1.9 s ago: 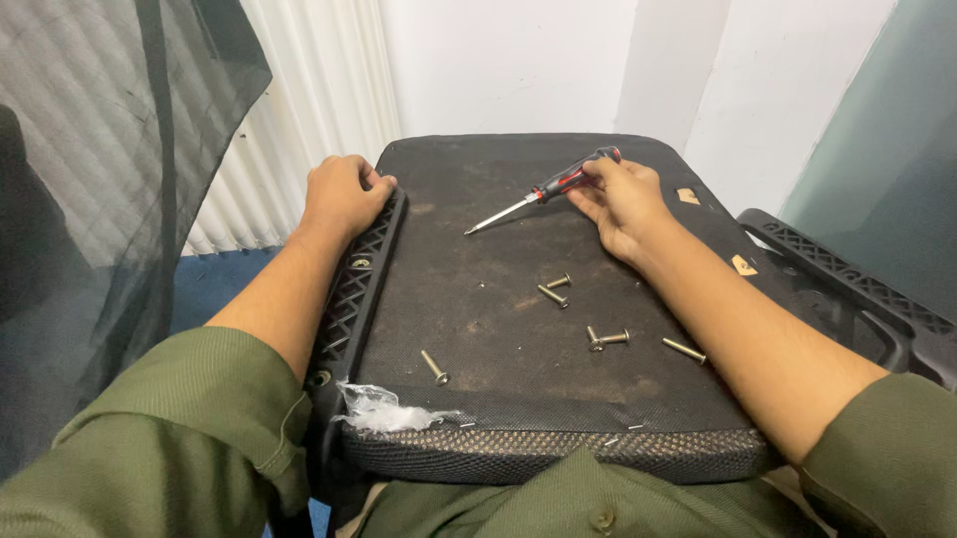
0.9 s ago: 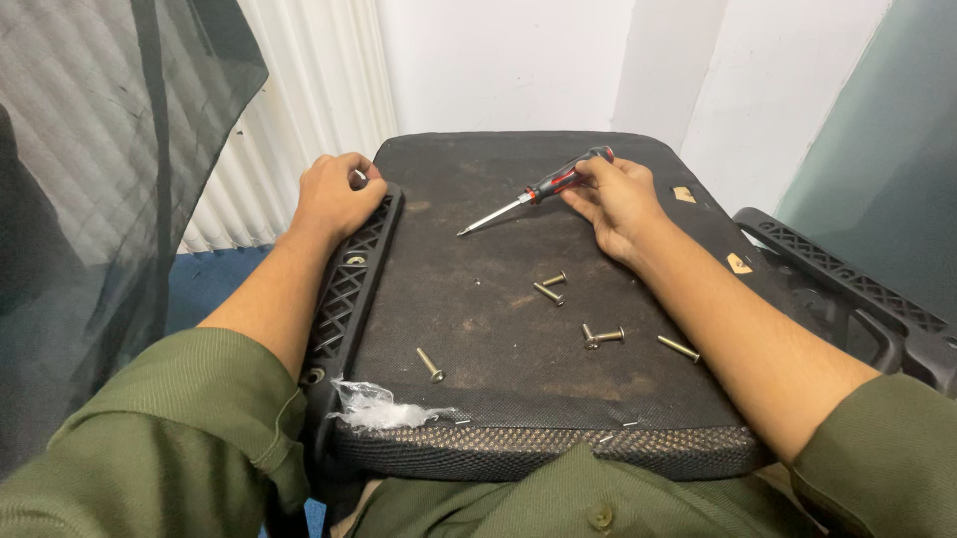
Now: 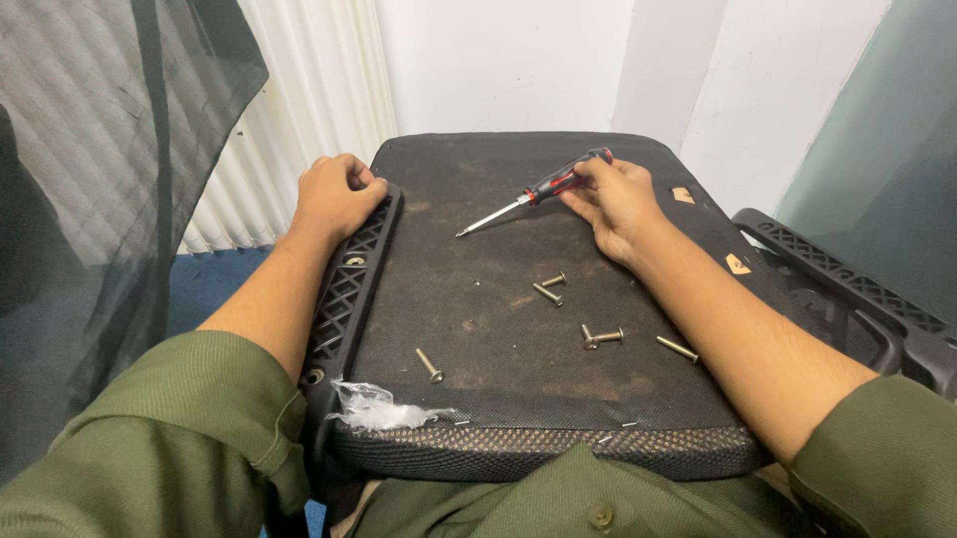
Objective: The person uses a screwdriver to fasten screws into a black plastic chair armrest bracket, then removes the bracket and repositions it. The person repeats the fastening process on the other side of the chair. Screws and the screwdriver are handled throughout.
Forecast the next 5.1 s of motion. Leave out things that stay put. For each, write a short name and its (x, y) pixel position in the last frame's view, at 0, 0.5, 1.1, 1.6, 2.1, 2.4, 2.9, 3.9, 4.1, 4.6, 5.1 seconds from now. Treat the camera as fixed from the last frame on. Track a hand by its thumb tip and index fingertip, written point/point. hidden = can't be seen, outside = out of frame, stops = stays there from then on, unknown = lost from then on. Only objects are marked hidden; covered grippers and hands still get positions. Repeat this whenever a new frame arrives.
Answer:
red and black screwdriver: (543, 190) (544, 190) (544, 190) (543, 191) (544, 191) (544, 190) (542, 191) (543, 190) (542, 191) (541, 190) (569, 175)
silver screw: hidden hidden (360, 176) (361, 176) (362, 177) (360, 175) (359, 177) (361, 175) (359, 177) (414, 204) (481, 237)
left hand: (378, 186)/(366, 187) (377, 186)/(366, 190) (376, 185)/(367, 180) (379, 185)/(364, 182) (377, 186)/(372, 182) (376, 186)/(369, 180) (377, 187)/(371, 185) (378, 186)/(370, 180) (377, 184)/(370, 187) (382, 165)/(368, 167) (483, 222)/(470, 226)
right hand: (579, 166)/(580, 166) (579, 166)/(579, 167) (580, 165)/(581, 165) (579, 166)/(582, 167) (580, 166)/(582, 167) (578, 166)/(580, 167) (578, 167)/(579, 167) (580, 167)/(581, 167) (578, 167)/(580, 168) (580, 166)/(582, 167) (622, 141)/(617, 147)

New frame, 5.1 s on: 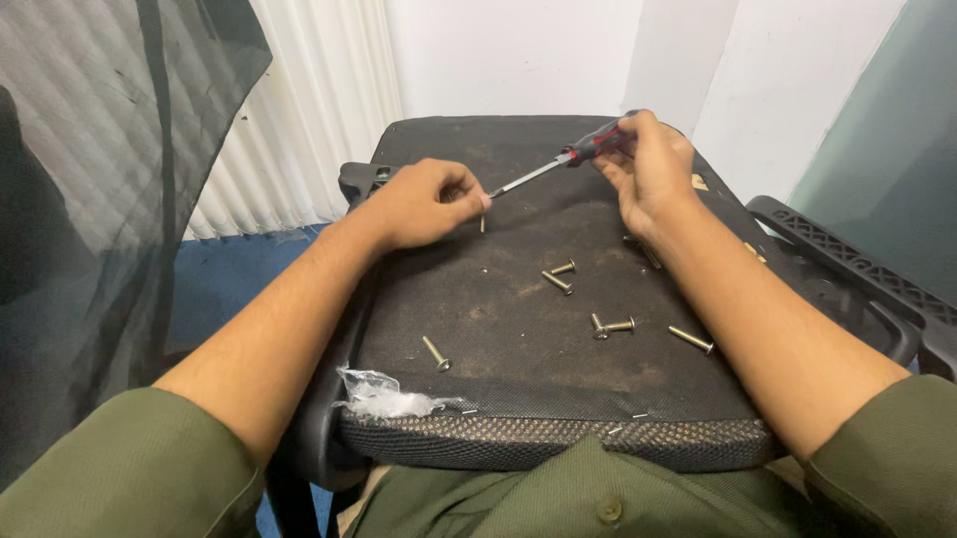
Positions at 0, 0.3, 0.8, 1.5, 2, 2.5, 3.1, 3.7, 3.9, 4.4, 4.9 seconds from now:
red and black screwdriver: (576, 152) (584, 181) (557, 199) (567, 195) stops
black plastic armrest: (353, 311) (353, 311) (345, 295) (332, 302) (281, 293) (262, 218) (460, 171) (479, 204) (483, 196) (731, 148) (852, 211)
silver screw: (483, 220) (490, 243) (487, 233) (487, 233) (487, 233) (487, 233) (487, 233) hidden hidden hidden hidden
left hand: (484, 204)/(471, 209) (498, 234)/(479, 233) (399, 232)/(348, 191) (391, 245)/(345, 242) (338, 224)/(305, 225) (325, 167)/(274, 108) (467, 240)/(489, 152) (445, 268)/(397, 203) (443, 241)/(400, 184) (642, 175)/(621, 122) (722, 205)/(713, 165)
right hand: (628, 121)/(623, 127) (622, 136)/(616, 138) (582, 160)/(590, 154) (553, 161)/(575, 142) (539, 144)/(546, 137) (483, 132)/(485, 131) outside/(578, 82) (630, 95)/(612, 102) (652, 87)/(634, 92) outside/(939, 98) outside

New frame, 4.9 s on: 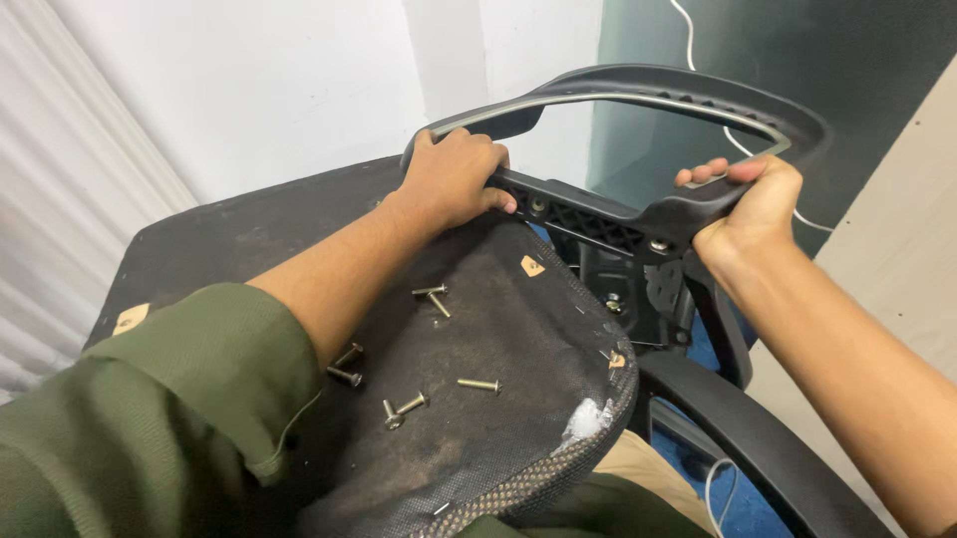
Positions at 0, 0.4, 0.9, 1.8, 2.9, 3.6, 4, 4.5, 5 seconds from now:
black plastic armrest: (598, 202) (629, 194) (660, 205) (630, 239) (618, 241) (585, 251) stops
left hand: (514, 212)/(496, 176) (536, 207)/(528, 169) (551, 218)/(542, 189) (547, 217)/(538, 216) (552, 214)/(532, 224) (551, 210)/(534, 221) (526, 220)/(506, 204) (358, 239)/(336, 212) (329, 289)/(317, 255)
right hand: (739, 170)/(739, 168) (753, 192)/(753, 189) (774, 204)/(778, 200) (706, 248)/(694, 239) (662, 228)/(646, 237) (636, 231)/(635, 226) (590, 178)/(594, 165) (560, 165)/(564, 152) (405, 325)/(413, 254)

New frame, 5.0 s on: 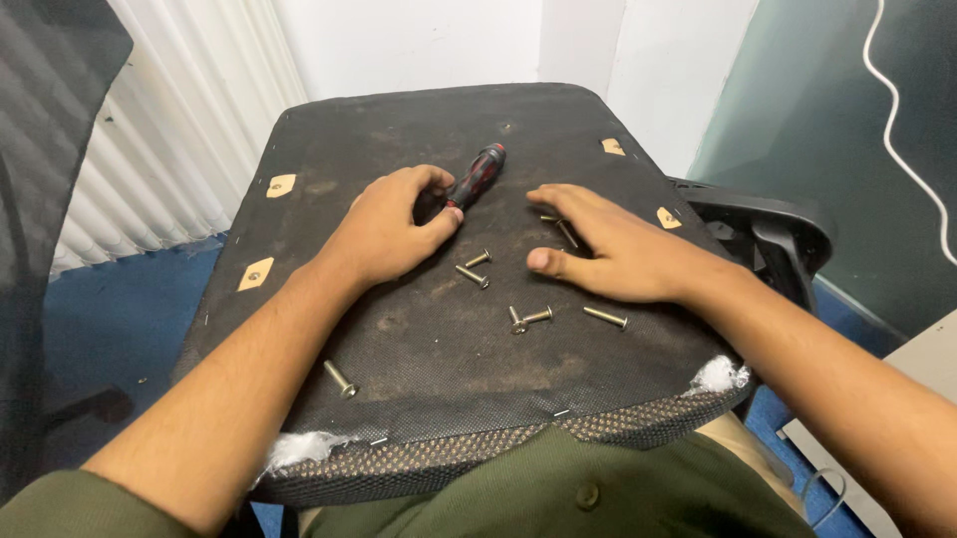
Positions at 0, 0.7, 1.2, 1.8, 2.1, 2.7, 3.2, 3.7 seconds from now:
red and black screwdriver: (465, 188) (443, 192) (447, 193) (442, 194) (444, 193) (447, 193) (455, 191) (459, 189)
black plastic armrest: (752, 220) (752, 220) (752, 220) (752, 220) (752, 220) (741, 227) (722, 224) (726, 227)
bunch of silver screws: (532, 284) (481, 303) (507, 257) (502, 270) (514, 265) stops
left hand: (454, 216)/(444, 182) (427, 217)/(423, 192) (427, 220)/(424, 195) (432, 230)/(427, 190) (430, 233)/(427, 192) stops
right hand: (532, 261)/(536, 199) (482, 356)/(449, 304) (480, 277)/(469, 267) (500, 313)/(479, 252) (529, 239)/(508, 204) (749, 241)/(773, 193) (733, 239)/(744, 208) (740, 238)/(757, 215)

